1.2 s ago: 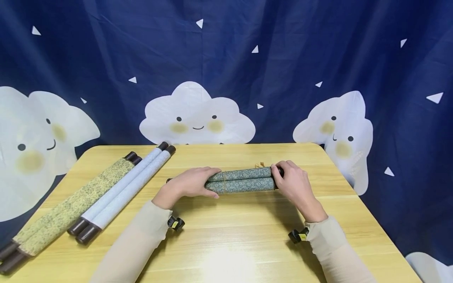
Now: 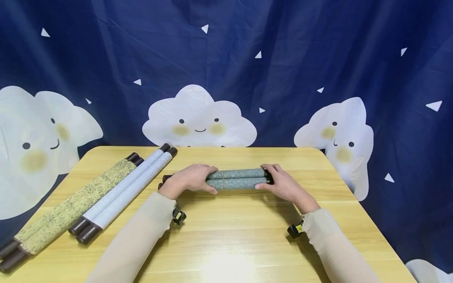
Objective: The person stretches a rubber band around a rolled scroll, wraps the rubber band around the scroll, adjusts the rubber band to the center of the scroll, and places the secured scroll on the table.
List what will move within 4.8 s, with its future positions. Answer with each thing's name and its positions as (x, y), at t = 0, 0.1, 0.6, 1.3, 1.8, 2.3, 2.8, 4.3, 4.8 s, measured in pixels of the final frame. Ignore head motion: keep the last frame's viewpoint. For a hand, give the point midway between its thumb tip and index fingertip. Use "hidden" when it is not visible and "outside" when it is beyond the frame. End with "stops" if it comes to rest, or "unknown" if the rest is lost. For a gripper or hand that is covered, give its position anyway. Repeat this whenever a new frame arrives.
yellow rubber band: hidden hidden hidden (259, 169) (259, 170) (258, 170) (258, 169) (252, 166) (241, 178)
left hand: (216, 181) (216, 182) (215, 183) (217, 182) (217, 183) (217, 183) (218, 183) (225, 176) (230, 181)
right hand: (257, 176) (256, 179) (253, 181) (256, 171) (261, 167) (258, 171) (259, 173) (252, 168) (240, 179)

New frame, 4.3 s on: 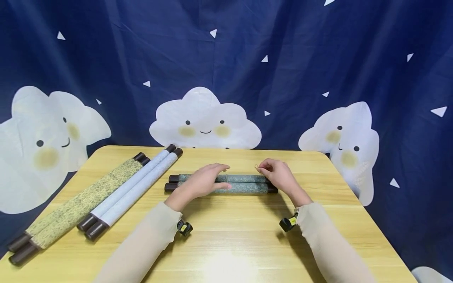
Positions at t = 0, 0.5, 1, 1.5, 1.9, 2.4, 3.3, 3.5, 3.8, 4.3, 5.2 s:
yellow rubber band: (257, 167) (246, 179) (239, 184) (237, 187) (235, 188) (236, 189) (240, 184) stops
left hand: (229, 177) (234, 182) (235, 187) (234, 191) (233, 193) (233, 192) (237, 188) (236, 187) stops
right hand: (257, 170) (244, 181) (240, 185) (236, 190) (236, 192) (239, 192) (241, 184) (240, 184) (242, 183) (240, 182) (238, 185)

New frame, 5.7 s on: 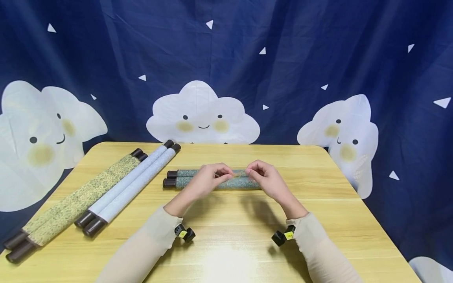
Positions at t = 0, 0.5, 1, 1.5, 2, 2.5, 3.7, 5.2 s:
yellow rubber band: (239, 173) (239, 173) (237, 178) (239, 176) (240, 177) (244, 176) (244, 170) (259, 176)
left hand: (231, 178) (229, 176) (235, 181) (230, 176) (224, 171) (232, 181) (232, 171) (173, 162)
right hand: (245, 172) (248, 168) (237, 180) (244, 180) (257, 186) (256, 172) (256, 164) (260, 166)

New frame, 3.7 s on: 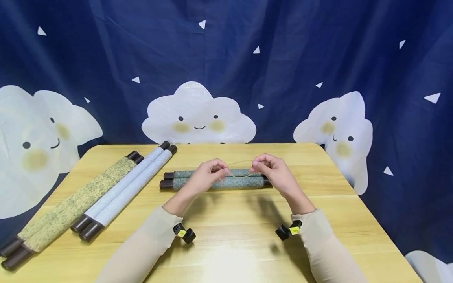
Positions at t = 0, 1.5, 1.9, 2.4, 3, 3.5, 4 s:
yellow rubber band: (240, 170) (256, 175) (256, 175) (259, 179) stops
left hand: (228, 172) (169, 164) (157, 160) (154, 162) (158, 162) (161, 159) (166, 158)
right hand: (253, 163) (256, 165) (257, 165) (257, 167) stops

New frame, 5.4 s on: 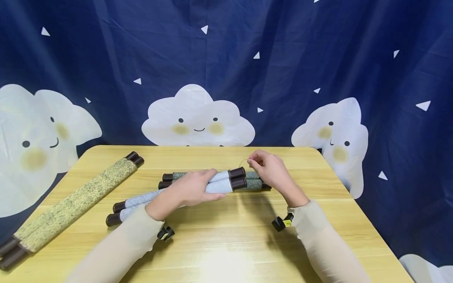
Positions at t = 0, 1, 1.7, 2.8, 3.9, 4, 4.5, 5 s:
light blue scroll: (180, 196) (182, 192) (189, 195) (177, 194) (171, 194) (171, 196) (177, 199) (177, 198)
yellow rubber band: (244, 165) (232, 173) (240, 181) (229, 176) (221, 188) (221, 187) (221, 179) (222, 180)
left hand: (219, 189) (220, 178) (229, 189) (221, 172) (217, 165) (219, 169) (225, 178) (223, 169)
right hand: (247, 162) (232, 189) (233, 166) (228, 201) (222, 214) (222, 211) (218, 197) (222, 208)

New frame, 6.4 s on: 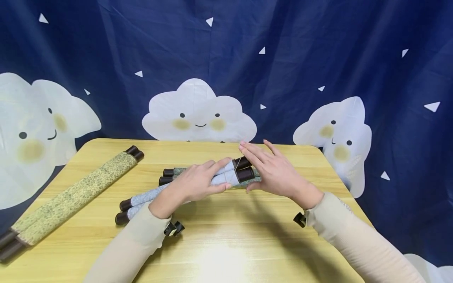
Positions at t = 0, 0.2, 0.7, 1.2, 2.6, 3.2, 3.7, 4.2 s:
yellow rubber band: (236, 167) (237, 171) (238, 179) (238, 187) (228, 185) (231, 187) (234, 188) (234, 193)
left hand: (229, 173) (230, 176) (232, 182) (234, 186) (229, 184) (234, 185) (235, 186) (239, 192)

